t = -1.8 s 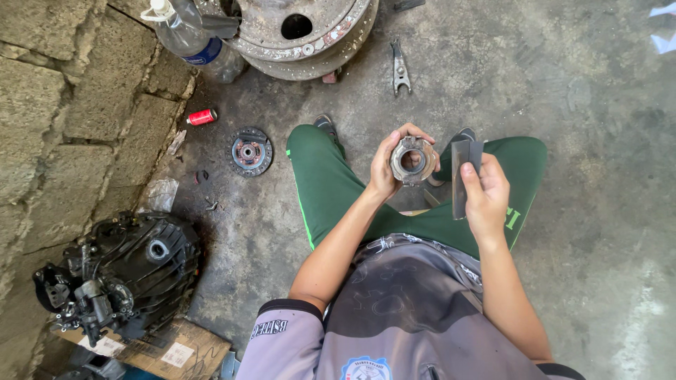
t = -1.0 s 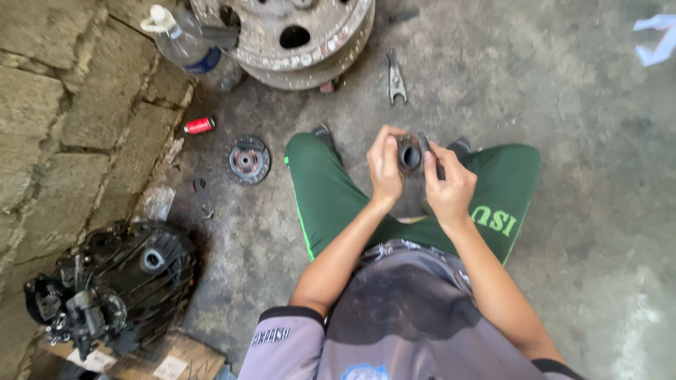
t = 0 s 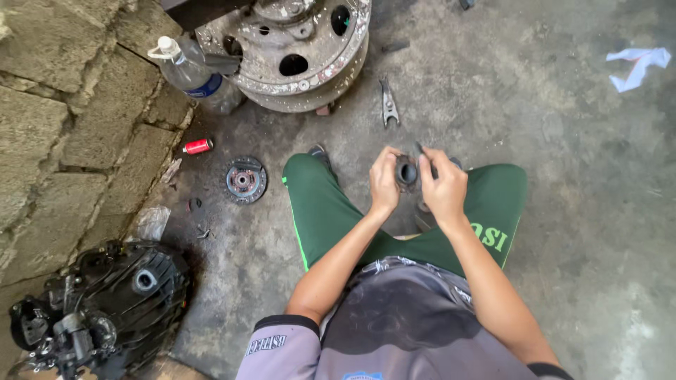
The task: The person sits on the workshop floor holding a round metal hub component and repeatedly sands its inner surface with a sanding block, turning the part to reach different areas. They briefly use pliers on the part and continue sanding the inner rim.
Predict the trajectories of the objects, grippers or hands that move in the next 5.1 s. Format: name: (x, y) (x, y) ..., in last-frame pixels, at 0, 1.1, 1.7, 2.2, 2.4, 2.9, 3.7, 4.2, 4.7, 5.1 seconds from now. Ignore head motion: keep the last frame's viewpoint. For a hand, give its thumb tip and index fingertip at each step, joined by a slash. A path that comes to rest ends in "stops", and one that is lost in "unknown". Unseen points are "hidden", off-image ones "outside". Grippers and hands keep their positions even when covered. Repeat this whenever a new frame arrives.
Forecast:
round metal hub (clutch release bearing): (407, 172) (397, 176) (405, 185) (406, 182) (408, 184) (398, 187) (401, 193) (393, 195) stops
folded dark gray sandpaper: (427, 161) (447, 161) (425, 165) (423, 165) (425, 166) (465, 142) (425, 193) (412, 197) (420, 201) (419, 202)
left hand: (388, 153)/(402, 160) (379, 153)/(407, 159) (392, 160)/(410, 171) (395, 160)/(406, 170) (394, 161)/(402, 168) (385, 162)/(405, 171) (388, 166)/(409, 175) (383, 171)/(406, 181) (386, 171)/(411, 181) (390, 172)/(414, 183)
right hand: (421, 161)/(424, 153) (448, 152)/(445, 150) (421, 167)/(426, 154) (421, 166)/(427, 155) (419, 166)/(426, 155) (460, 145)/(468, 138) (428, 194)/(425, 179) (428, 207)/(416, 187) (432, 210)/(423, 192) (432, 211)/(422, 191)

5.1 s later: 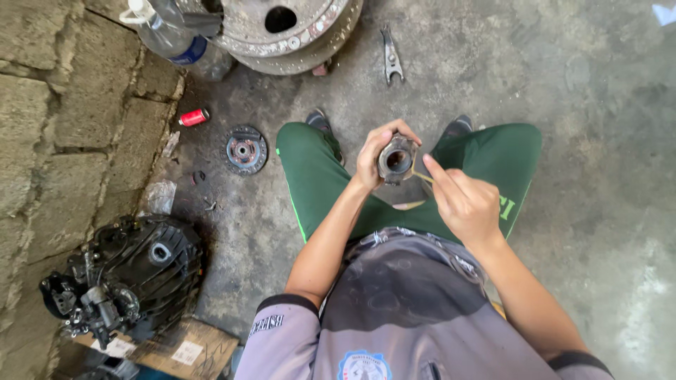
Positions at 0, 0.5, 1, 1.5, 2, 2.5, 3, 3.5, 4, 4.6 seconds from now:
folded dark gray sandpaper: (421, 166) (448, 170) (432, 179) (420, 170) (413, 167) (412, 166) (414, 163) (458, 185) (453, 179) (431, 172)
left hand: (390, 135)/(417, 144) (380, 130)/(409, 141) (385, 141)/(411, 142) (377, 139)/(404, 141) (376, 141)/(404, 143) (378, 140)/(406, 144) (375, 134)/(404, 139) (373, 132)/(410, 143) (376, 135)/(416, 148) (383, 145)/(408, 141)
right hand: (436, 175)/(425, 154) (443, 172)/(444, 161) (435, 177)/(436, 163) (425, 176)/(419, 158) (428, 176)/(416, 159) (429, 172)/(417, 156) (426, 172)/(415, 152) (458, 181)/(453, 171) (457, 173)/(446, 172) (431, 166)/(439, 161)

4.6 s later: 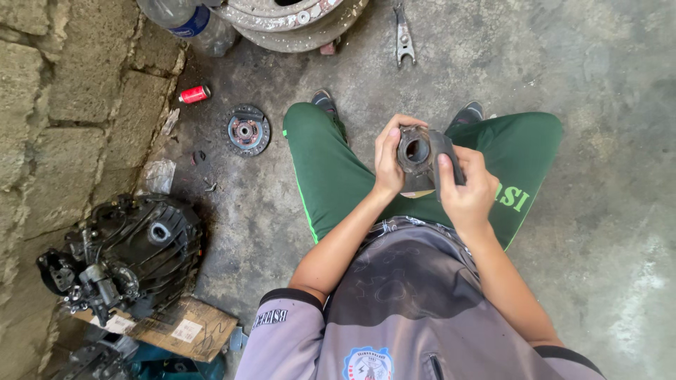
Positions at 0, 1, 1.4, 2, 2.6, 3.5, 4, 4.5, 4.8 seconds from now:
round metal hub (clutch release bearing): (416, 151) (411, 131) (420, 142) (407, 134) (418, 139) (408, 143) (409, 152) (411, 155) (414, 155)
folded dark gray sandpaper: (445, 160) (434, 121) (440, 105) (430, 121) (442, 111) (489, 107) (445, 134) stops
left hand: (395, 129)/(422, 127) (395, 110)/(414, 112) (409, 113)/(424, 119) (400, 109)/(415, 118) (402, 112)/(416, 120) (394, 114)/(430, 125) (391, 123)/(429, 132) stops
right hand: (445, 154)/(454, 149) (436, 113)/(441, 115) (436, 106)/(445, 107) (433, 113)/(439, 110) (436, 115)/(440, 116) (491, 81)/(490, 84) (448, 111)/(440, 116) stops

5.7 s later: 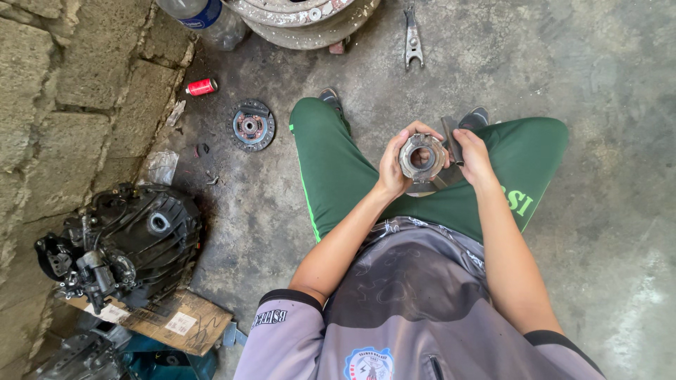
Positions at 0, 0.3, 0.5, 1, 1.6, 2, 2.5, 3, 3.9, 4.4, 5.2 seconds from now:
round metal hub (clutch release bearing): (421, 157) (421, 158) (419, 159) (421, 158) (419, 146) (421, 148) (418, 151) (417, 152) (420, 148) (412, 137) (398, 129)
folded dark gray sandpaper: (452, 140) (453, 141) (458, 139) (453, 160) (442, 142) (447, 134) (471, 124) (451, 150) (444, 146) (435, 145) (420, 143)
left hand: (402, 129)/(436, 138) (402, 129)/(436, 137) (401, 131)/(435, 139) (400, 135)/(424, 135) (404, 126)/(420, 129) (404, 127)/(419, 129) (400, 128)/(418, 126) (393, 130)/(421, 132) (399, 130)/(420, 131) (396, 119)/(413, 123) (376, 108)/(397, 112)
right hand: (452, 118)/(442, 121) (452, 118)/(443, 121) (459, 120)/(448, 122) (454, 156)/(464, 150) (445, 132)/(454, 128) (442, 130)/(449, 131) (470, 120)/(477, 127) (451, 145)/(462, 133) (443, 147)/(449, 138) (435, 137)/(439, 130) (418, 131)/(421, 127)

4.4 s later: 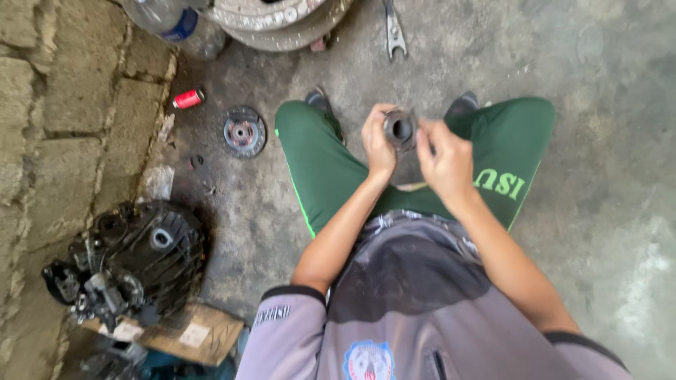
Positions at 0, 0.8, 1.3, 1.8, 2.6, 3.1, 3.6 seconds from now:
round metal hub (clutch release bearing): (399, 129) (384, 122) (399, 125) (410, 128) (410, 123) (407, 116) (413, 136)
folded dark gray sandpaper: (421, 135) (407, 134) (420, 117) (430, 99) (433, 96) (489, 82) (491, 137)
left hand: (381, 112)/(399, 114) (360, 103)/(382, 105) (379, 105)/(398, 108) (391, 106)/(408, 107) (391, 95)/(414, 97) (385, 89)/(419, 95) (395, 99)/(438, 114)
right hand: (421, 126)/(424, 119) (403, 122)/(406, 118) (416, 119)/(419, 115) (425, 103)/(429, 96) (428, 97)/(434, 87) (494, 75)/(501, 75) (506, 131)/(482, 117)

